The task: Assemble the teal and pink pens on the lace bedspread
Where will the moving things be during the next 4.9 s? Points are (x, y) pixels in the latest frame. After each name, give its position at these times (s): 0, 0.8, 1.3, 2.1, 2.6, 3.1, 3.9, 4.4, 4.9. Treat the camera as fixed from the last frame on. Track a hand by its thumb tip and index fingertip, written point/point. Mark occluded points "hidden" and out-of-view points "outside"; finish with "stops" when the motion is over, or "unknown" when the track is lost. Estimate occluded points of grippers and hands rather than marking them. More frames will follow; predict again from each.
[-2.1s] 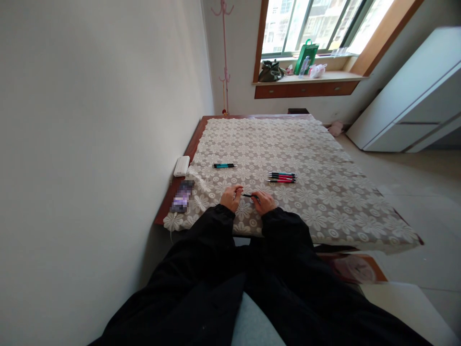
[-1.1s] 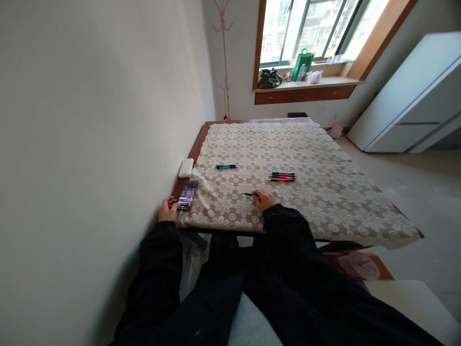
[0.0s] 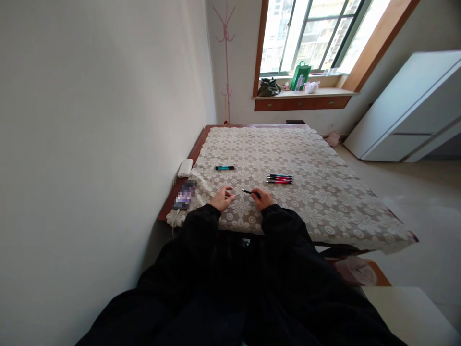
teal pen with black grip: (251, 192) (255, 174) (253, 180) stops
left hand: (235, 197)/(232, 192) (257, 173)/(252, 173) (252, 180)/(252, 179) stops
right hand: (251, 195)/(250, 195) (256, 177)/(255, 177) (255, 181)/(254, 180) stops

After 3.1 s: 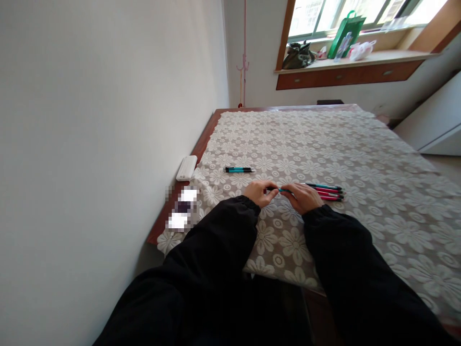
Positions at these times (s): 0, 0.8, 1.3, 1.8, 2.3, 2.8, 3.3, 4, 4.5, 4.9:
left hand: (278, 192)/(278, 189) (279, 190)/(276, 190) (279, 192)/(277, 190) (279, 193)/(279, 191) (279, 191)/(278, 191) (279, 191)/(279, 191) (273, 180)/(271, 186) (268, 171)/(265, 186) (272, 177)/(258, 192) (272, 177)/(260, 192)
right hand: (282, 192)/(281, 190) (282, 191)/(280, 191) (281, 192)/(279, 192) (281, 192)/(281, 192) (281, 191)/(283, 193) (280, 192)/(281, 191) (289, 183)/(292, 183) (293, 184)/(300, 194) (306, 179)/(306, 198) (301, 179)/(301, 196)

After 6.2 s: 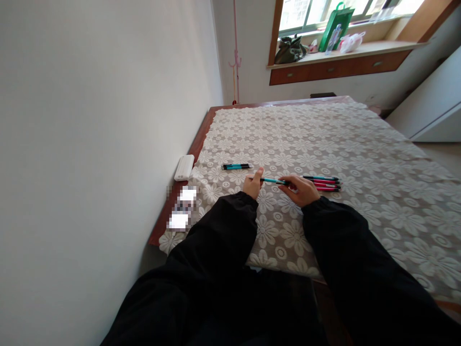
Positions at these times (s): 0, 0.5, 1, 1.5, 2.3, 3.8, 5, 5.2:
right hand: (280, 186)/(279, 181) (280, 187)/(280, 185) (283, 186)/(288, 195) (279, 187)/(281, 186) stops

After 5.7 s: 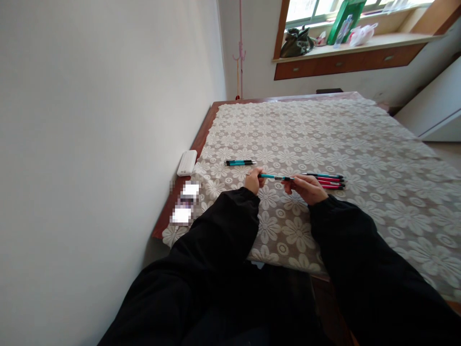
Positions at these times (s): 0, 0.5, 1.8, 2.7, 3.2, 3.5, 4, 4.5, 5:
teal pen with black grip: (274, 177) (275, 179) (326, 189) (329, 190) stops
teal pen: (239, 163) (239, 163) (242, 165) (248, 164) (276, 176) (281, 172) (280, 178) (283, 186) (280, 187)
black pen grip section: hidden hidden hidden hidden (282, 173) (290, 165) (276, 173) (274, 184) (273, 182)
left hand: (263, 164)/(258, 177) (266, 167)/(257, 179) (250, 172)/(253, 161) (250, 166)/(254, 164) (276, 176)/(277, 173) (276, 176)/(276, 173) (280, 179)/(275, 171) (281, 188)/(280, 185) (279, 187)/(275, 190)
right hand: (295, 179)/(286, 185) (292, 183)/(285, 188) (339, 192)/(337, 187) (295, 180)/(294, 175) (288, 171)/(290, 172) (286, 174)/(285, 169) (282, 178)/(280, 183) (281, 185)/(288, 195) (278, 187)/(283, 195)

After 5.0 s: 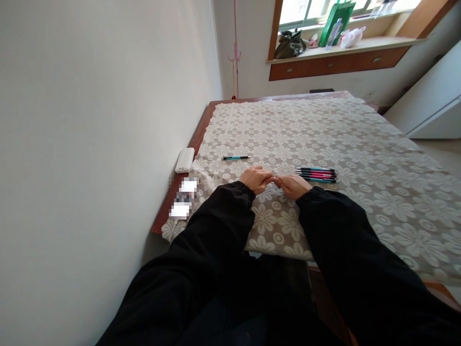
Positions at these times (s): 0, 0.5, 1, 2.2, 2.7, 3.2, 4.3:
left hand: (274, 179)/(270, 183) (272, 176)/(270, 179) (272, 173)/(269, 174) (271, 175)/(269, 177) (270, 174)/(268, 178) (269, 179)/(272, 177) (222, 204)/(213, 185)
right hand: (273, 180)/(278, 188) (273, 179)/(276, 179) (275, 177)/(274, 175) (276, 178)/(273, 176) stops

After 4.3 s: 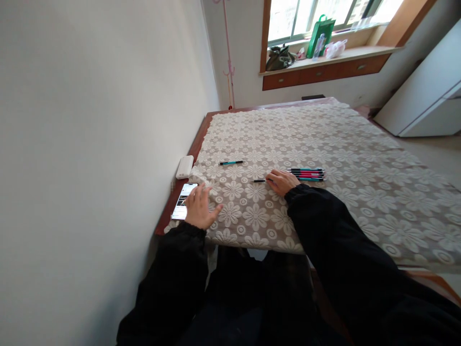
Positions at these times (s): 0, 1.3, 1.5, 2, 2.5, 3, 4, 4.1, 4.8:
black pen grip section: (259, 181) (252, 173) (252, 175) (253, 179) (252, 178) (253, 179) hidden hidden hidden
left hand: (219, 204)/(210, 188) (251, 175)/(255, 170) (254, 176)/(256, 175) (258, 181)/(257, 181) stops
right hand: (267, 180)/(267, 180) (271, 179)/(269, 180) (268, 182)/(267, 182) (272, 179)/(271, 179) (268, 184)/(268, 183) (266, 184)/(268, 183) (264, 188)/(266, 187) (264, 188)/(265, 188) (268, 186)/(261, 188)

